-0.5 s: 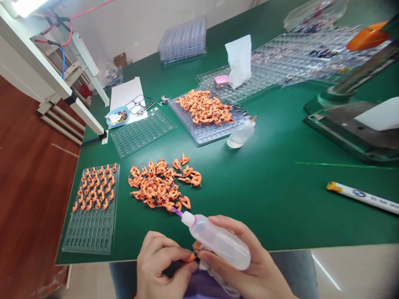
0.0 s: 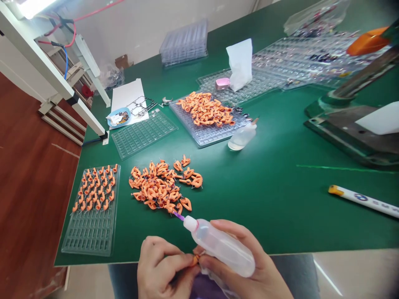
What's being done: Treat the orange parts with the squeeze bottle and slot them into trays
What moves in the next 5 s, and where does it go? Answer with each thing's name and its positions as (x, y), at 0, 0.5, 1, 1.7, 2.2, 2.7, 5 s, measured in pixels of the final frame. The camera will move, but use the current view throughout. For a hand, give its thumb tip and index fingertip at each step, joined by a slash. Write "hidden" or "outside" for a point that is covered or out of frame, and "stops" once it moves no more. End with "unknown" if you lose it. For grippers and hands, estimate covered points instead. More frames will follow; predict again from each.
clear squeeze bottle with purple nozzle: (223, 248) (222, 249) (220, 249) (221, 251) (223, 260) (218, 254) hidden
crumpled white wiping cloth: (218, 282) (221, 285) (222, 286) (222, 288) (227, 292) (228, 294) hidden
small orange plastic part: (195, 260) (197, 263) (199, 264) (200, 267) (201, 270) (200, 270) (67, 225)
left hand: (191, 261)/(194, 259) (190, 263)/(196, 262) (193, 266)/(198, 264) (193, 267)/(198, 266) (197, 274)/(202, 269) (197, 273)/(199, 268) (67, 232)/(71, 226)
right hand: (206, 254)/(210, 228) (209, 259)/(210, 231) (211, 260)/(210, 230) (212, 263)/(209, 233) (213, 267)/(209, 240) (208, 263)/(206, 231) unknown

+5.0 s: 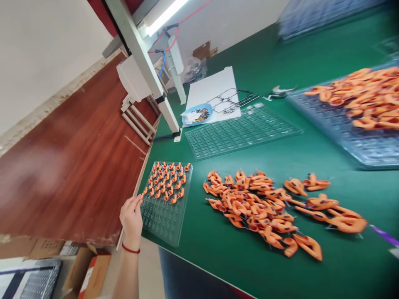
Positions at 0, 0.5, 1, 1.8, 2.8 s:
small orange plastic part: (142, 195) (147, 197) (151, 192) stops
left hand: (141, 200)/(143, 198) (148, 200)/(151, 200) (243, 208)/(238, 193) (211, 217)/(219, 213) (209, 217)/(207, 223)

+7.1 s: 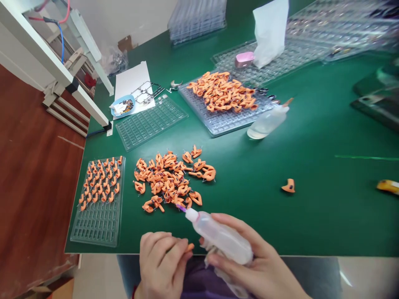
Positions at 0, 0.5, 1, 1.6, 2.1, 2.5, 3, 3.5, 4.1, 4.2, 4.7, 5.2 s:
clear squeeze bottle with purple nozzle: (221, 238) (221, 246) (233, 242) (234, 261) (232, 261) (234, 262) (222, 242) (224, 250) (227, 255) (228, 257) (240, 263) (232, 272)
crumpled white wiping cloth: (229, 278) (230, 289) (233, 274) hidden hidden hidden (231, 285) (236, 293) (233, 292) (233, 293) (235, 294) hidden
small orange plastic part: (190, 248) (199, 259) (182, 239) (175, 231) (175, 230) (176, 230) (198, 252) (204, 259) (206, 263) (206, 264) (203, 261) (197, 266)
left hand: (181, 249)/(187, 242) (189, 260)/(197, 258) (175, 243)/(183, 239) (171, 239)/(176, 232) (170, 239)/(176, 232) (170, 238)/(176, 232) (188, 252)/(196, 253) (193, 258)/(203, 257) (199, 263)/(205, 261) (201, 264)/(205, 261) (197, 260)/(202, 261) (191, 259)/(199, 260)
right hand: (211, 250)/(209, 220) (211, 256)/(208, 229) (221, 253)/(218, 225) (225, 261)/(215, 237) (227, 259)/(217, 239) (227, 260)/(216, 239) (211, 252)/(209, 227) (212, 257)/(209, 232) (215, 260)/(211, 236) (218, 263)/(216, 239) (224, 266)/(226, 242) (221, 269)/(219, 249)

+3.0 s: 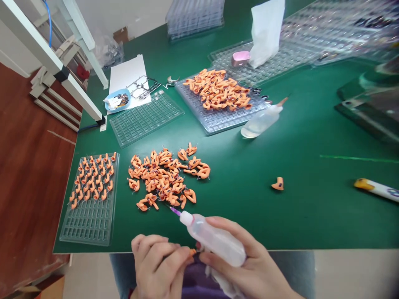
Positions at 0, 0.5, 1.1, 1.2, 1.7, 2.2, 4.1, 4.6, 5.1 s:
clear squeeze bottle with purple nozzle: (215, 240) (217, 248) (219, 252) (221, 255) (231, 260) (224, 269) hidden hidden hidden
crumpled white wiping cloth: (223, 282) (228, 290) (225, 290) (226, 291) (226, 291) hidden hidden hidden hidden
small orange plastic part: (193, 252) (198, 257) (200, 261) (200, 263) (197, 258) (191, 264) (78, 213) (80, 209) (82, 205)
left hand: (182, 251)/(190, 251) (186, 257)/(196, 256) (193, 262)/(198, 259) (194, 262)/(198, 259) (191, 259)/(195, 259) (184, 258)/(193, 258) (77, 216)/(82, 212) (87, 212)/(90, 213) (141, 205)/(143, 206)
right hand: (205, 250)/(202, 224) (205, 255)/(202, 229) (209, 259)/(204, 234) (212, 261)/(209, 236) (216, 263)/(219, 240) (213, 266)/(212, 248) unknown

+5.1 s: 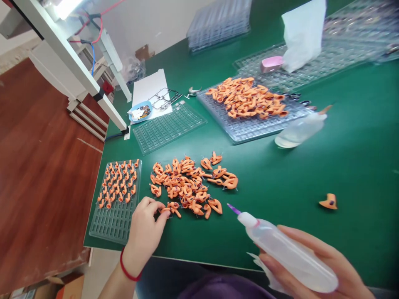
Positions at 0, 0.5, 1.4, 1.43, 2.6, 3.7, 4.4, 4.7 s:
clear squeeze bottle with purple nozzle: hidden (266, 254) (252, 273) (252, 273) (263, 263) (248, 259) (253, 274) (265, 240)
crumpled white wiping cloth: hidden (264, 283) hidden hidden outside outside outside (261, 278)
small orange plastic part: (165, 210) (174, 218) (187, 232) (187, 232) (188, 233) (225, 264) (223, 270) (225, 265)
left hand: (165, 209)/(166, 210) (173, 224)/(175, 220) (181, 240)/(186, 232) (181, 240)/(186, 232) (183, 239)/(189, 235) (221, 265)/(224, 262) (222, 267)/(226, 267) (220, 266)/(225, 267)

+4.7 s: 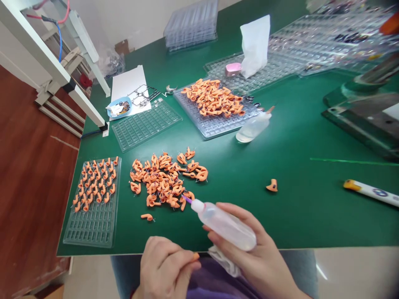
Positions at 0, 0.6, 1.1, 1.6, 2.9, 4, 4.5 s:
clear squeeze bottle with purple nozzle: (227, 226) (210, 233) (219, 222) (219, 220) hidden (259, 230) (229, 249)
crumpled white wiping cloth: (224, 261) (199, 252) (209, 252) (213, 243) hidden (245, 250) (224, 271)
small orange plastic part: (196, 256) (210, 268) (210, 265) (204, 260) (91, 216) (91, 210) (91, 210)
small orange plastic part: (147, 217) (147, 217) (147, 217) (147, 217) (147, 217) (145, 224) (166, 229)
left hand: (192, 257)/(196, 257) (205, 269)/(208, 267) (205, 267)/(208, 264) (195, 260)/(202, 259) (89, 222)/(93, 215) (147, 223)/(148, 228) (159, 231)/(166, 227)
right hand: (209, 232)/(210, 212) (198, 235)/(202, 218) (203, 224)/(214, 206) (212, 226)/(209, 207) unknown

